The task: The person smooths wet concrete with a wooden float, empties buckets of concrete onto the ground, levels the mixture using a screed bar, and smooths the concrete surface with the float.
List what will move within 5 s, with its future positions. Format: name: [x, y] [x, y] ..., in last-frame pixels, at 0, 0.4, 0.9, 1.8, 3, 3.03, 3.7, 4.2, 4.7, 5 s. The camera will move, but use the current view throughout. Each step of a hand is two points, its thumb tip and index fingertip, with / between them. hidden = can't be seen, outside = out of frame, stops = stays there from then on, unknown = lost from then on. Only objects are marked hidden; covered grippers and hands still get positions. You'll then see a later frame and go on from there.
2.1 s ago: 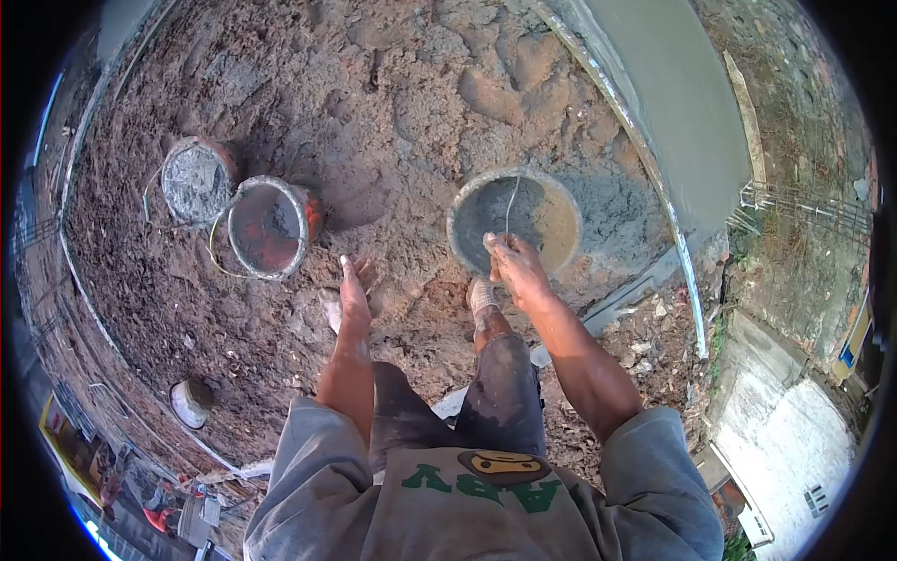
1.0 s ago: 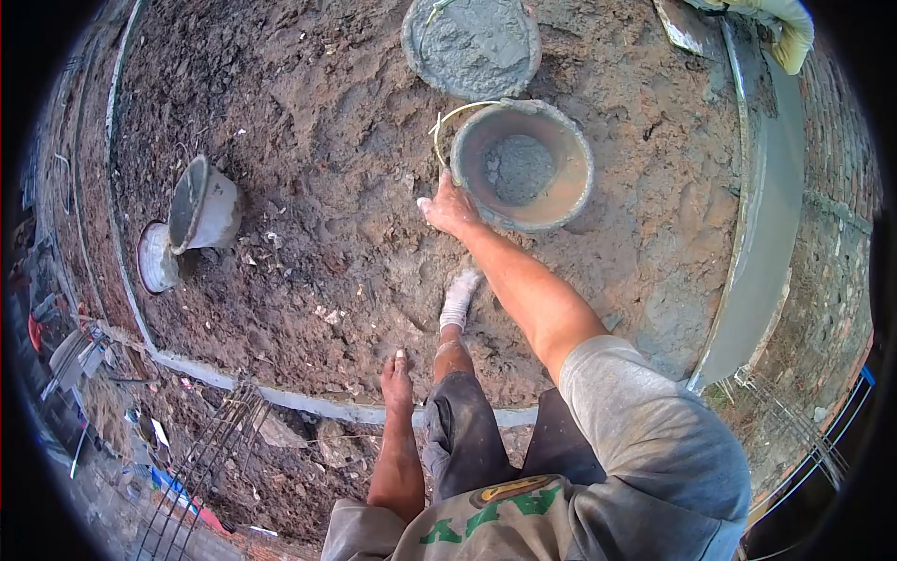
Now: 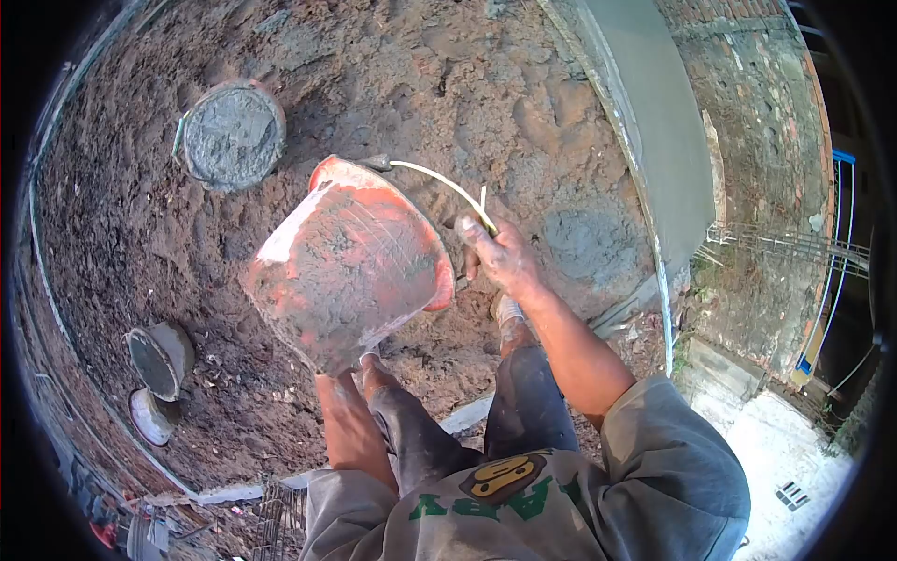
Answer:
orange bucket with yellow handle: [350, 264] [510, 242] [547, 225] [479, 240] [543, 228] [546, 229] [536, 236] stops
wooden float: hidden hidden hidden [609, 280] [613, 283] [608, 274] [550, 257] [562, 249] [555, 264] [548, 270]
left hand: [289, 322]/[308, 297] [420, 257]/[443, 246] [476, 194]/[498, 203] [466, 210]/[431, 197] [546, 200]/[521, 195] [550, 199]/[528, 195] [541, 211]/[529, 202] [535, 211]/[515, 205] [547, 211]/[532, 207] [539, 220]/[527, 212]
right hand: [463, 223]/[458, 231] [597, 223]/[586, 229] [630, 250]/[622, 266] [612, 281]/[608, 280] [625, 309]/[626, 298] [620, 297]/[619, 286] [547, 270]/[548, 265] [556, 256]/[555, 258] [556, 277]/[555, 272] [540, 282]/[539, 280]

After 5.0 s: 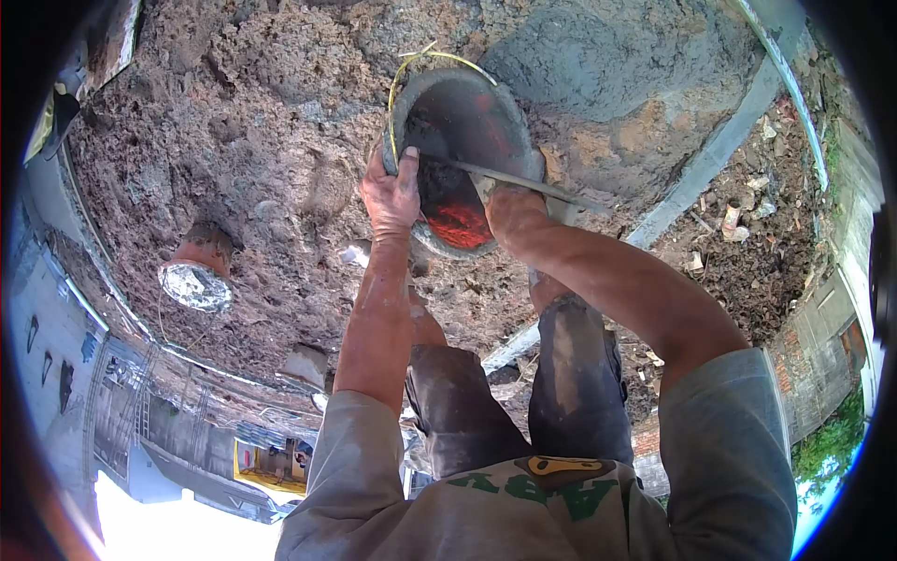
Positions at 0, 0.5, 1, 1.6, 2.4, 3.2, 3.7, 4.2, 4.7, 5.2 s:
orange bucket with yellow handle: [460, 158] [453, 176] [221, 375] hidden [200, 398] [179, 394] [240, 333] [293, 337] [297, 346] [299, 348]
wooden float: [516, 187] [563, 141] [509, 322] hidden [803, 224] [781, 198] [617, 166] [343, 189] [329, 207] [329, 207]
left hand: [412, 161]/[399, 148] [419, 211]/[410, 185] unknown
right hand: [502, 225]/[504, 215] [557, 188]/[555, 159] [554, 531]/[549, 490] unknown

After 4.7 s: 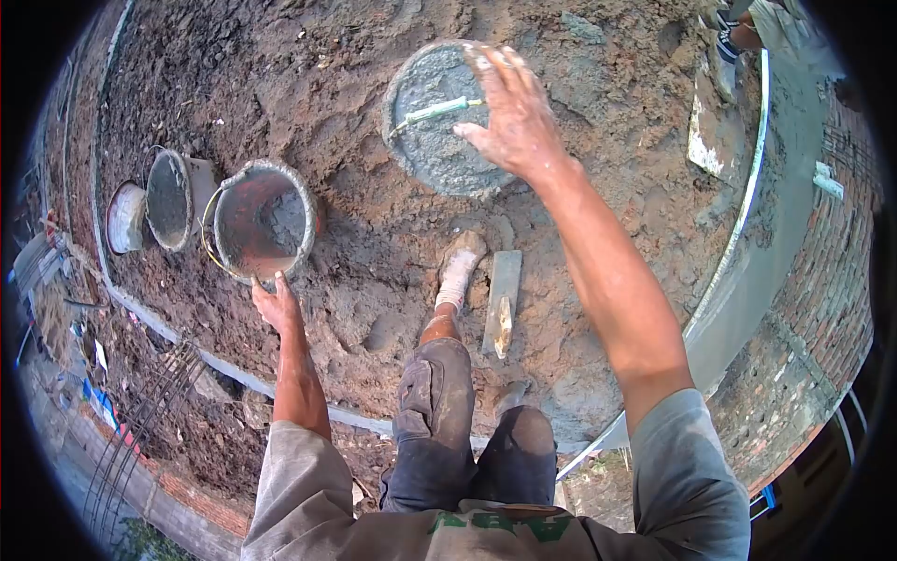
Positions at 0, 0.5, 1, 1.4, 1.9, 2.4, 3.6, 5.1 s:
orange bucket with green handle grip: [451, 119] [466, 142] [560, 317] [625, 375] [623, 384] [620, 406] [628, 413] [607, 233]
left hand: [280, 273]/[253, 276] [364, 330]/[359, 316] [329, 347]/[330, 336] [629, 312]/[612, 299] [644, 352]/[634, 359] [664, 397]/[653, 390] [681, 407]/[677, 405] [424, 254]/[428, 252]
right hand: [476, 136]/[494, 78] [485, 243]/[485, 231] [583, 367]/[588, 349] [649, 457]/[641, 458] [679, 424]/[671, 427] [638, 433]/[628, 431] [623, 434]/[615, 430] [606, 245]/[600, 249]

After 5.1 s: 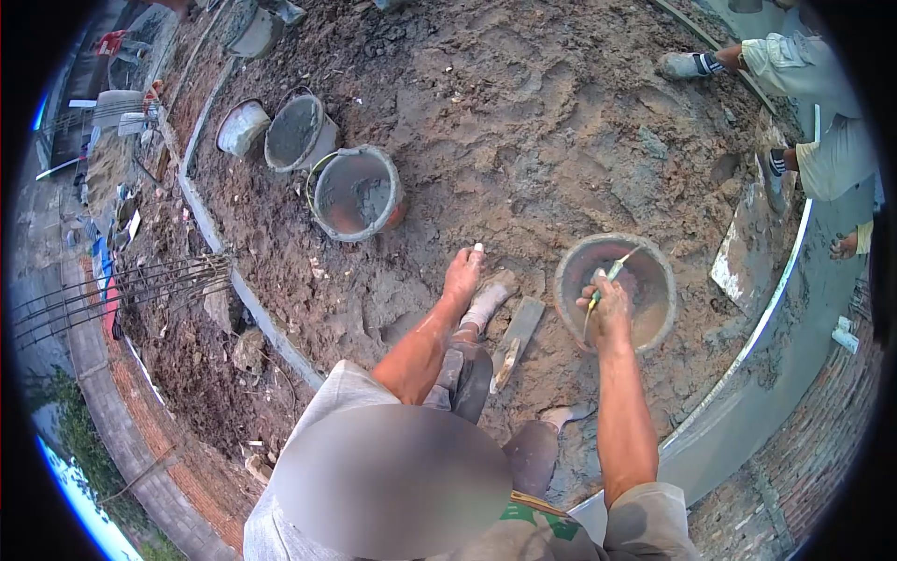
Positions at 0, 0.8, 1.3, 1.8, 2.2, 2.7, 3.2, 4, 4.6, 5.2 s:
orange bucket with green handle grip: [615, 293] [467, 176] [476, 178] stops
wooden float: [514, 344] [514, 344] [514, 344] [518, 367] [580, 467] [577, 473] [556, 476] stops
long metal screed bar: [764, 323] [764, 323] [764, 323] [764, 323] [764, 323] [764, 323] [764, 323] [654, 430] [656, 429] [648, 432]
left hand: [478, 252]/[480, 256] [417, 269]/[419, 276] [533, 294]/[525, 293] [525, 379]/[520, 374] [572, 448]/[568, 438] [594, 491]/[595, 480] [667, 436]/[666, 426] [659, 447]/[665, 448] stops
right hand: [605, 274]/[601, 280] [469, 242]/[478, 246] [526, 401]/[535, 401] [513, 392]/[517, 387] [575, 472]/[571, 475] [575, 484]/[565, 482] [550, 486]/[543, 485] [556, 485]/[545, 485] stops

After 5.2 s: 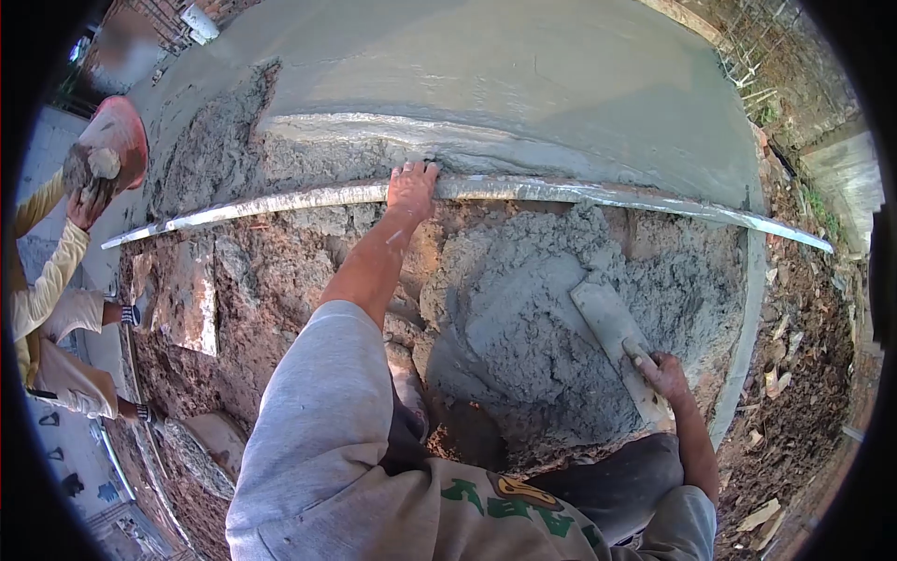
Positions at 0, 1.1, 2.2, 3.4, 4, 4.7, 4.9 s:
wooden float: [622, 348] [624, 352] [624, 352] [624, 352] [625, 349] [690, 373] [675, 405]
long metal screed bar: [469, 188] [523, 223] [405, 55] [591, 59] stops
left hand: [428, 202]/[433, 169] [487, 244]/[493, 207] [368, 40]/[381, 29] [416, 29]/[416, 22] [513, 161]/[498, 158] [664, 416]/[644, 393] [672, 447]/[658, 424]
right hand: [638, 364]/[649, 365] [731, 293]/[743, 256] [556, 75]/[564, 56] [551, 253]/[574, 243] [631, 362]/[646, 345] [716, 424]/[723, 398] [693, 442]/[704, 422]

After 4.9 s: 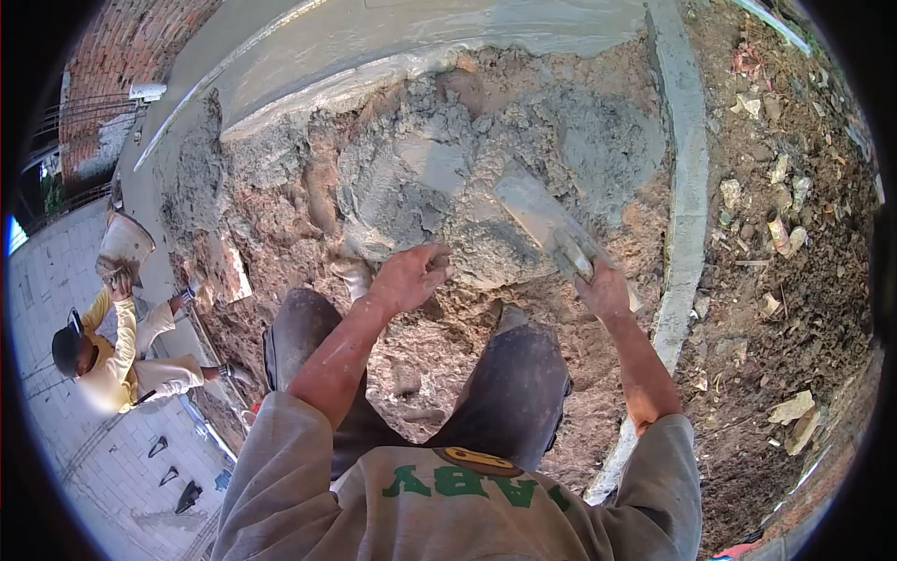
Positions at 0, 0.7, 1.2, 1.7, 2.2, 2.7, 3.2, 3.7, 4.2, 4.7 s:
wooden float: [561, 241] [556, 121] [584, 162] [492, 166] [482, 102] [539, 143] [416, 173] [400, 156] [460, 100] [376, 113]
left hand: [449, 270]/[445, 250] [426, 228]/[422, 208] [402, 245]/[399, 230] [433, 230]/[430, 213] [432, 232]/[430, 212] [373, 258]/[373, 233] [368, 263]/[367, 239] [365, 272]/[367, 247] [348, 286]/[349, 259] [328, 298]/[327, 270]
right hand: [572, 280]/[591, 258] [566, 161]/[585, 157] [577, 180]/[581, 185] [496, 200]/[525, 189] [481, 123]/[504, 110] [543, 134]/[539, 151] [407, 181]/[435, 183] [401, 169]/[417, 150] [447, 101]/[464, 118] [362, 100]/[376, 118]

